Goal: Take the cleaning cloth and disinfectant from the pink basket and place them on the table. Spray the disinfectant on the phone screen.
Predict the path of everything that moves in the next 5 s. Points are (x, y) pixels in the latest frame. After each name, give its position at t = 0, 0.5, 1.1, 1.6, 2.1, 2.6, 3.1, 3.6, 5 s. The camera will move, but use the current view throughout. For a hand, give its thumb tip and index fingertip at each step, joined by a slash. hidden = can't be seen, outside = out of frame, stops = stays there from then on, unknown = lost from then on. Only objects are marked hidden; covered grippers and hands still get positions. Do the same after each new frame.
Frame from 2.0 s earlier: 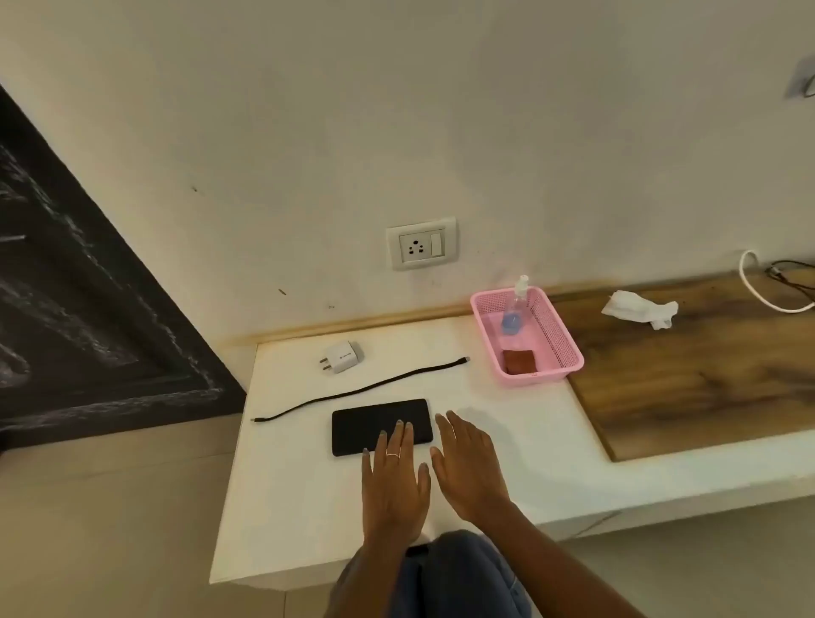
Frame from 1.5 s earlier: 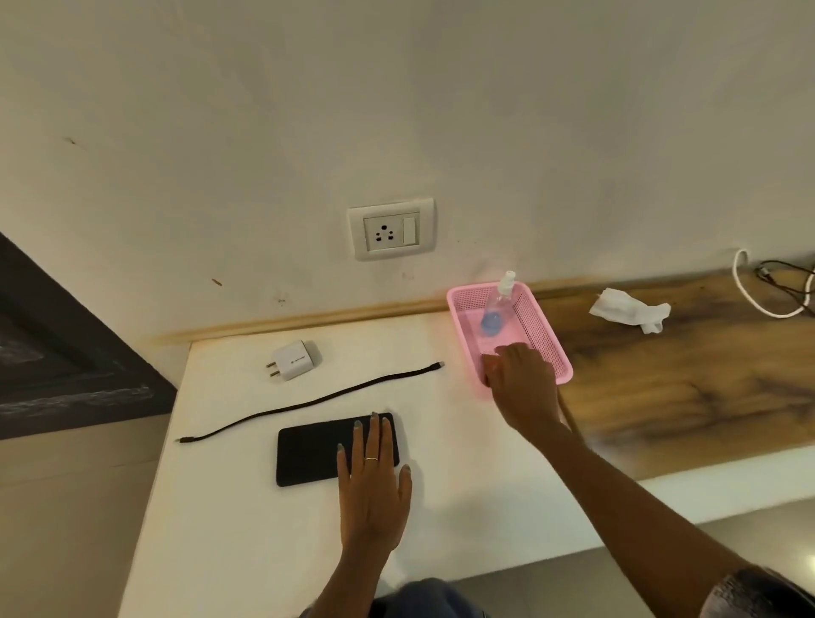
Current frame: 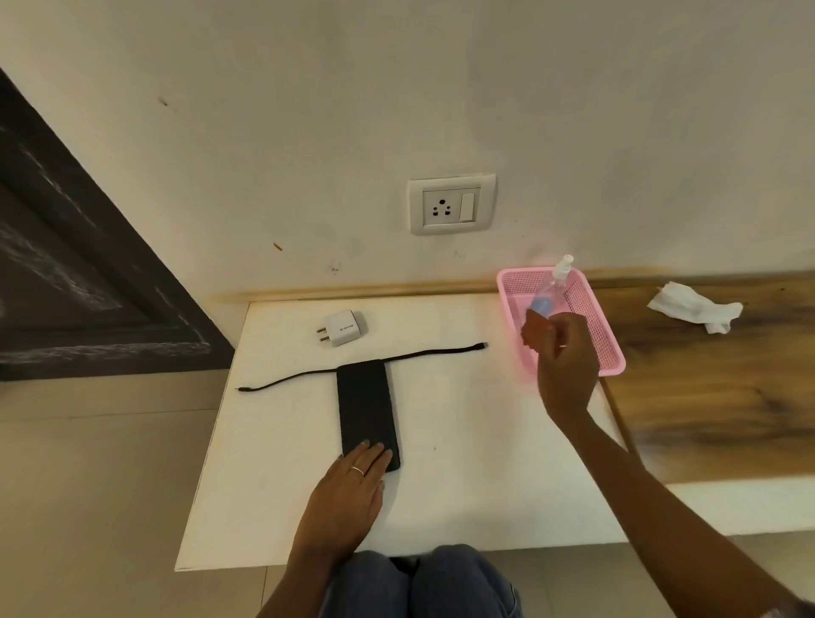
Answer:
black smartphone: (368, 415) (363, 411) (354, 428) (354, 428) (354, 428) (354, 428) (358, 434) (347, 427) (408, 412)
small rust-orange cleaning cloth: (535, 331) (440, 441) stops
clear spray bottle with blue liquid: (550, 291) (550, 291) (550, 291) (547, 288) (549, 295) (502, 416) (503, 428) (503, 427) outside
left hand: (384, 477)/(388, 476) (384, 448)/(377, 417) (391, 414)/(378, 383) (391, 416)/(380, 382) (386, 423)/(374, 392) (377, 443)/(369, 401) (371, 430)/(319, 414) (348, 415)/(316, 417) (318, 450)/(366, 422)
right hand: (545, 317)/(544, 331) (461, 423)/(456, 411) (561, 305)/(568, 291) (543, 275)/(564, 266) (545, 285)/(569, 275) (493, 415)/(516, 395) (493, 432)/(517, 409) (492, 431)/(516, 408) outside

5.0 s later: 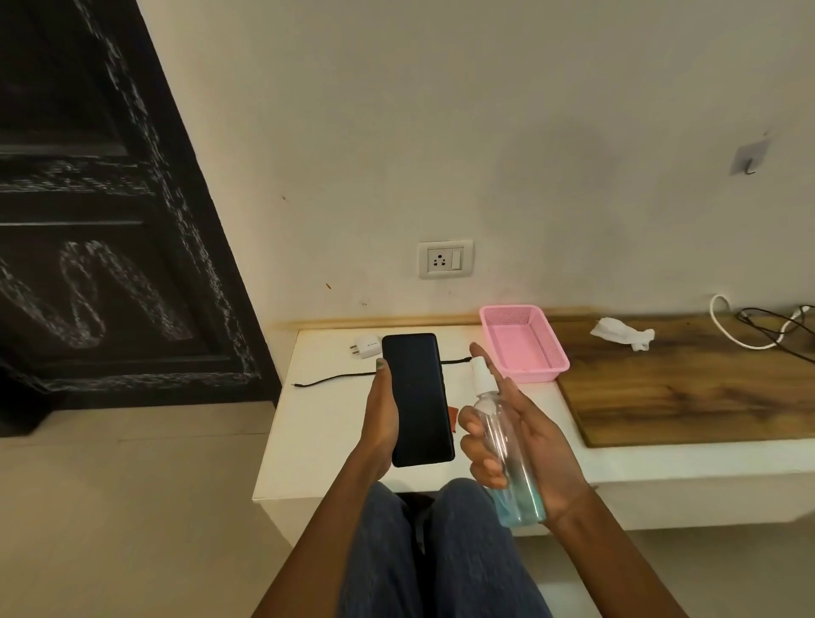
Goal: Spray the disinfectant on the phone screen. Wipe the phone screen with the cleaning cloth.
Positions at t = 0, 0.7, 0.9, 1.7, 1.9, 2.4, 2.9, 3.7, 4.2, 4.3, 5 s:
black smartphone: (418, 399) (430, 400) (434, 401) (417, 414) (412, 423) (400, 439) (392, 440) (384, 447) (390, 441) (393, 442) (415, 459)
small rust-orange cleaning cloth: (453, 418) (453, 418) (453, 418) (453, 418) (453, 418) (453, 418) (453, 418) (449, 420) (446, 422) (453, 429) (426, 410)
clear spray bottle with blue liquid: (506, 447) (477, 385) (478, 387) (484, 394) (487, 400) (500, 426) stops
left hand: (378, 362)/(398, 366) (388, 363)/(401, 372) (390, 366)/(410, 376) (370, 378)/(411, 388) (366, 385)/(409, 401) (370, 393)/(366, 397) (373, 401)/(375, 402) (362, 411)/(369, 408) (366, 408)/(372, 406) (359, 405)/(367, 408) (357, 417)/(374, 428)
right hand: (492, 377)/(459, 395) (459, 367)/(466, 323) (451, 366)/(457, 325) (467, 369)/(483, 329) (473, 385)/(503, 352) (488, 418)/(506, 405) (500, 405)/(519, 394) (435, 422)/(434, 402) (450, 414)/(449, 416) (453, 416)/(449, 419) (442, 407)/(422, 403)

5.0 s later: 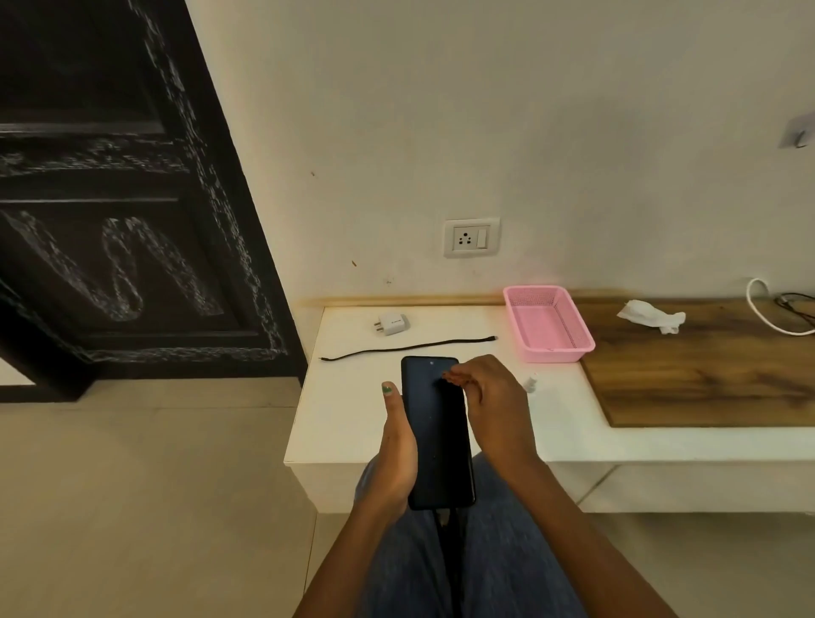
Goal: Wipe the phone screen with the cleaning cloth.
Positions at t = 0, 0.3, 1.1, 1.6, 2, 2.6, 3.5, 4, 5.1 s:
black smartphone: (438, 432) (433, 435) (434, 430) (441, 430) (446, 432) (444, 436) (441, 442) (446, 448) (436, 442)
small rust-orange cleaning cloth: (455, 378) (449, 394) (435, 387) (436, 384) (438, 377) (447, 386) (436, 396) (429, 392) (426, 392)
left hand: (390, 381)/(402, 397) (389, 386)/(399, 398) (391, 383)/(400, 391) (398, 381)/(407, 389) (405, 384)/(409, 388) (402, 388)/(405, 390) (396, 390)/(416, 394) (402, 397)/(420, 398) (390, 389)/(420, 397)
right hand: (470, 376)/(450, 372) (463, 412)/(444, 393) (449, 416)/(435, 390) (471, 418)/(441, 383) (477, 428)/(445, 378) (481, 423)/(446, 384) (448, 414)/(424, 389) (446, 415)/(429, 384) (433, 436)/(417, 410)

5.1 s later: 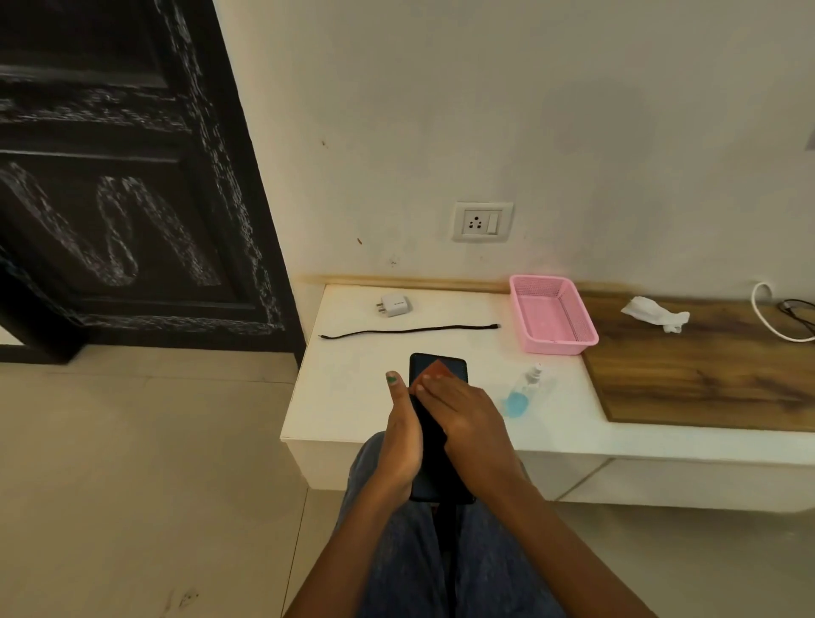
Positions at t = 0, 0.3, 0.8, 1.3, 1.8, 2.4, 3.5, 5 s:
black smartphone: (441, 427) (444, 432) (440, 427) (438, 428) (427, 424) (429, 421) (425, 408) (411, 400)
small rust-orange cleaning cloth: (434, 376) (451, 369) (444, 381) (438, 387) (449, 397) (453, 390) (450, 403) hidden
left hand: (398, 371)/(425, 381) (403, 375)/(423, 386) (393, 371)/(420, 381) (393, 372)/(416, 385) (378, 375)/(391, 386) (381, 372)/(398, 387) (372, 359)/(390, 374) (351, 361)/(408, 374)
right hand: (439, 420)/(423, 393) (448, 405)/(433, 386) (456, 419)/(427, 394) (456, 434)/(425, 401) (470, 440)/(437, 410) (484, 431)/(448, 395) (465, 453)/(436, 420) (465, 456)/(442, 420)

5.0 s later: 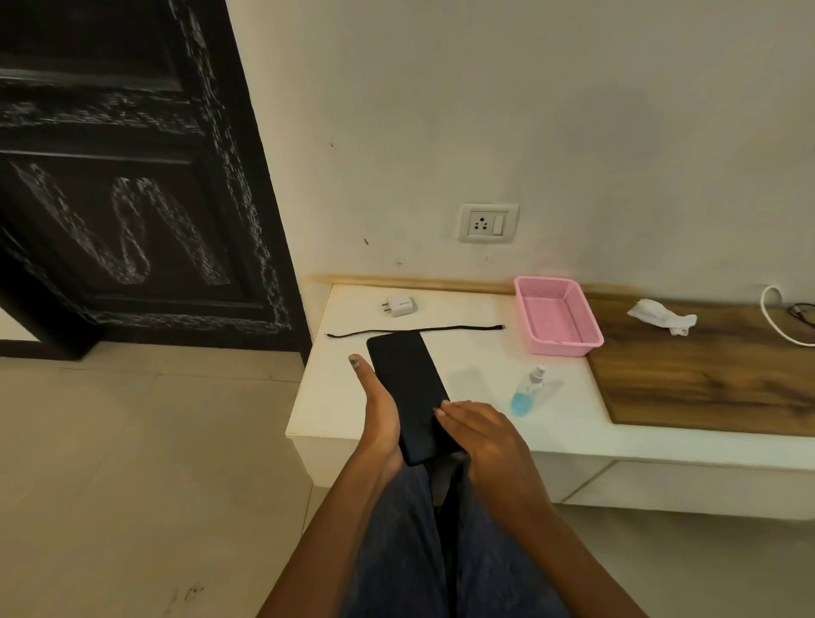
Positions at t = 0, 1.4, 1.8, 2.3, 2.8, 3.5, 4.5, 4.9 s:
black smartphone: (414, 396) (428, 400) (426, 401) (419, 397) (420, 398) (439, 410) stops
small rust-orange cleaning cloth: hidden (433, 410) (433, 411) (433, 427) (429, 434) (439, 395) (456, 411) (465, 417)
left hand: (355, 357)/(411, 371) (366, 363)/(424, 382) (367, 360)/(431, 381) (359, 356)/(412, 370) (357, 363)/(404, 367) (368, 366)/(427, 370) (368, 370)/(431, 369) (381, 372)/(436, 374)
right hand: (466, 453)/(444, 417) (431, 464)/(410, 424) (425, 460)/(405, 423) (426, 489)/(411, 448) (420, 485)/(403, 460) (451, 442)/(422, 408) (459, 401)/(456, 380) (473, 413)/(468, 397)

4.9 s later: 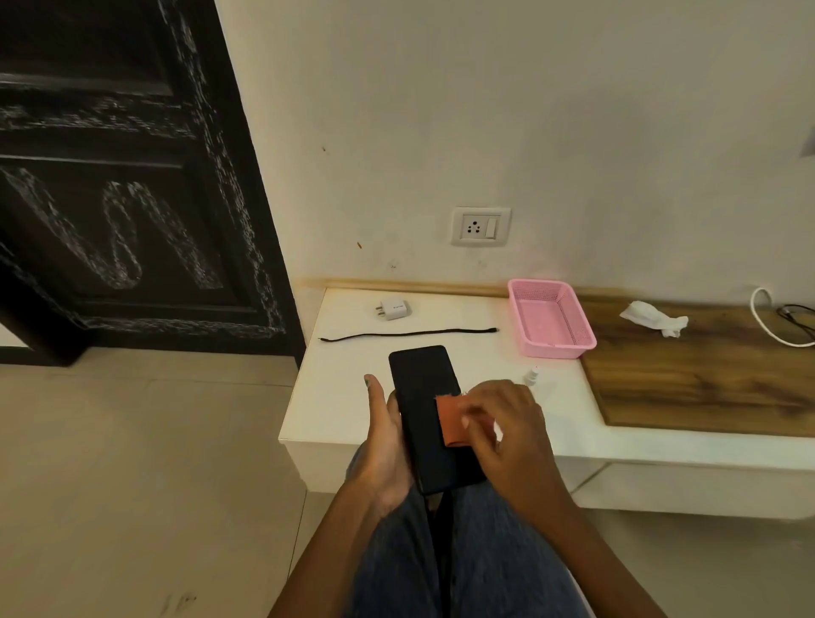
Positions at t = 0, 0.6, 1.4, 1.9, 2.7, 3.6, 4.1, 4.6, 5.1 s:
black smartphone: (436, 418) (432, 417) (440, 417) (443, 418) (440, 413) (431, 413) (423, 407) (425, 410) (412, 401)
small rust-orange cleaning cloth: (457, 420) (450, 418) (469, 348) (430, 347) (431, 341) (418, 343) (420, 400) hidden hidden
left hand: (373, 376)/(429, 378) (371, 377)/(427, 382) (391, 379)/(448, 380) (411, 382)/(456, 392) (416, 381)/(462, 389) (406, 383)/(451, 387) (366, 369)/(436, 394) (373, 366)/(437, 374) (346, 369)/(426, 380)
right hand: (466, 417)/(461, 400) (449, 439)/(445, 423) (473, 347)/(472, 343) (440, 348)/(428, 343) (443, 346)/(430, 342) (426, 352)/(417, 342) (418, 435)/(408, 406) (421, 381)/(413, 356) (416, 424)/(395, 402)

